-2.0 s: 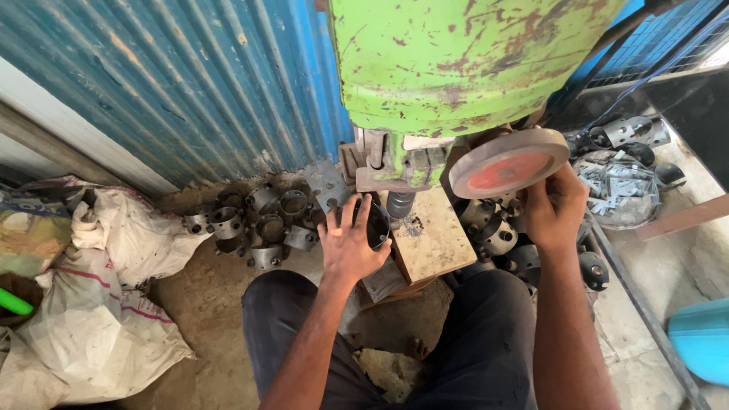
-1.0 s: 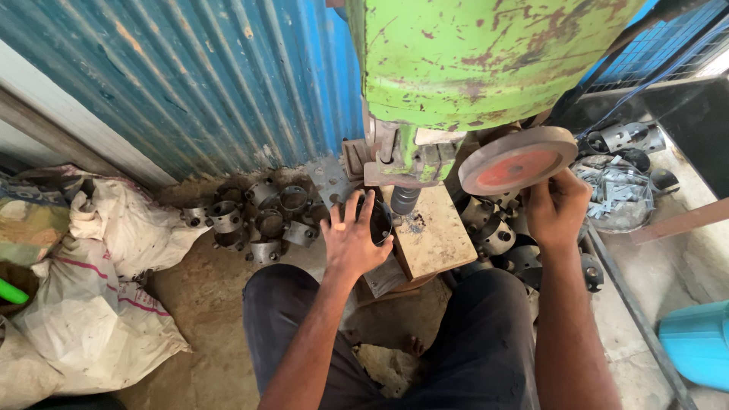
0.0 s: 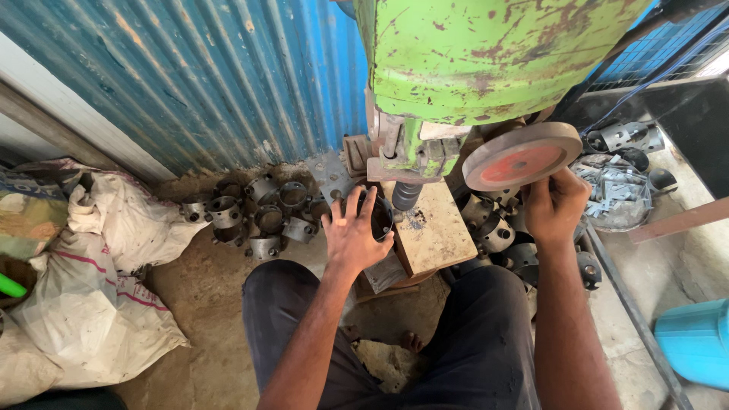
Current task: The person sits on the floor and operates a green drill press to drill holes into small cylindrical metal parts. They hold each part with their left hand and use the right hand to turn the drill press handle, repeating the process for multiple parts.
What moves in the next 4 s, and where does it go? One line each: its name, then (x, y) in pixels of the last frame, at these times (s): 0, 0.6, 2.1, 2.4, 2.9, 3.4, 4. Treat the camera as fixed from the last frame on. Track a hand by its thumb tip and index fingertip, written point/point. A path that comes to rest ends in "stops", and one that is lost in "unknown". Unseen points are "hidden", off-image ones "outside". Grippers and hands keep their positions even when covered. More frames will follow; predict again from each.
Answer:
cylindrical metal part with holes: (374, 216) (374, 215) (373, 217) (375, 214) (237, 201) (232, 224) hidden
black drill press feed handle: (550, 182) (551, 184) (548, 183) (614, 173) (620, 170) (625, 168) (653, 101)
left hand: (387, 237)/(371, 187) (387, 236)/(371, 187) (388, 237)/(372, 188) (389, 235)/(374, 185) (248, 204)/(202, 190) (230, 253)/(219, 260) (539, 304)/(548, 278)
right hand: (541, 159)/(526, 170) (541, 160)/(525, 169) (533, 159)/(520, 166) (649, 165)/(627, 140) (593, 138)/(572, 142) (632, 146)/(613, 155) (679, 70)/(653, 115)

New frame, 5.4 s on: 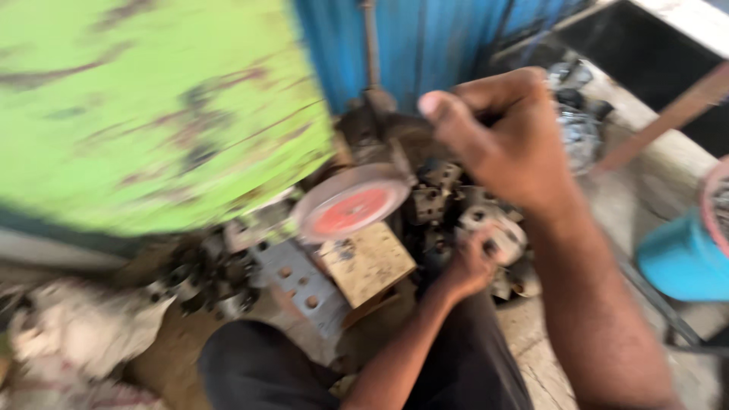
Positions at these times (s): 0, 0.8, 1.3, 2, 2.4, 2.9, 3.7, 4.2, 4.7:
cylindrical metal part with holes: (492, 233) (289, 293) (299, 272) (302, 263) stops
black drill press feed handle: (439, 123) (430, 135) (430, 157) (439, 172) (440, 186) (431, 184) (431, 185) (441, 187) (443, 191)
left hand: (499, 254)/(498, 228) (316, 330)/(313, 300) (325, 289)/(292, 238) (326, 280)/(291, 236) stops
right hand: (435, 101)/(482, 155) (448, 103)/(471, 153) (455, 136)/(439, 136) (434, 185)/(420, 137) (430, 166)/(403, 138) (418, 161)/(398, 157) (421, 165)/(411, 180) (426, 166)/(417, 182) (427, 168)/(421, 183)

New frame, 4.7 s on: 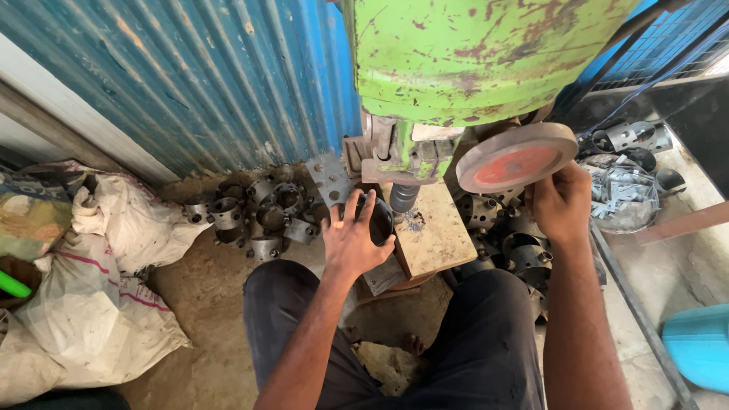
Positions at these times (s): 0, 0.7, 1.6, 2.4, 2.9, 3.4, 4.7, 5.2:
black drill press feed handle: (549, 182) (551, 182) (552, 184) (551, 182) (550, 181) (543, 182) (576, 176) (576, 179)
right hand: (541, 157)/(527, 170) (542, 157)/(528, 170) (543, 158)/(528, 173) (541, 156)/(524, 167) (539, 155)/(522, 164) (531, 157)/(519, 167) (567, 149)/(540, 149) (570, 156)/(544, 151)

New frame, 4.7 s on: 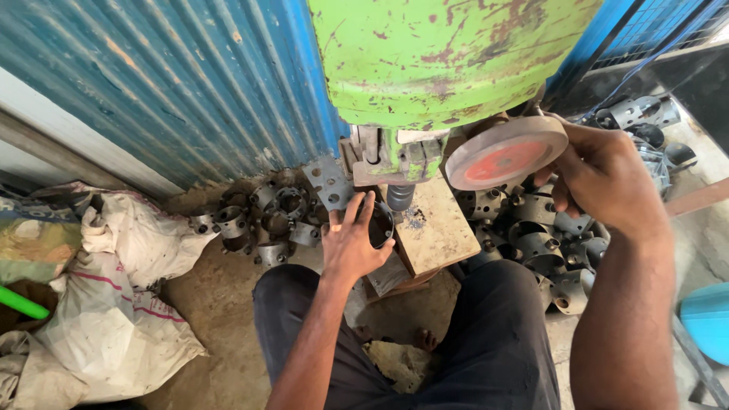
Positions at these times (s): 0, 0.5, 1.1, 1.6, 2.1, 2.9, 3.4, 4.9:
black drill press feed handle: (566, 165) (566, 169) (554, 169) (548, 169) (548, 172) (549, 175) (539, 182) (536, 189)
right hand: (555, 139)/(529, 140) (558, 146)/(532, 142) (544, 146)/(526, 161) (536, 152)/(523, 166) (537, 149)/(522, 162) (544, 147)/(527, 161) (537, 150)/(523, 164) (535, 150)/(521, 164)

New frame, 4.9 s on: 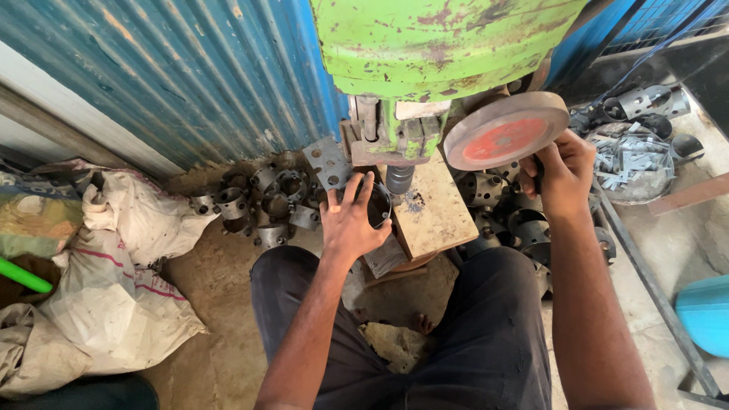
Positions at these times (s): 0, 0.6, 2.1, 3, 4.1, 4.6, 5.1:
black drill press feed handle: (539, 171) (537, 168) (597, 118) (585, 166) (577, 165) (550, 164) (541, 160)
right hand: (540, 131)/(525, 145) (540, 132)/(523, 143) (641, 92)/(601, 86) (573, 141)/(562, 108) (563, 145)/(550, 133) (537, 146)/(526, 144) (539, 137)/(523, 149)

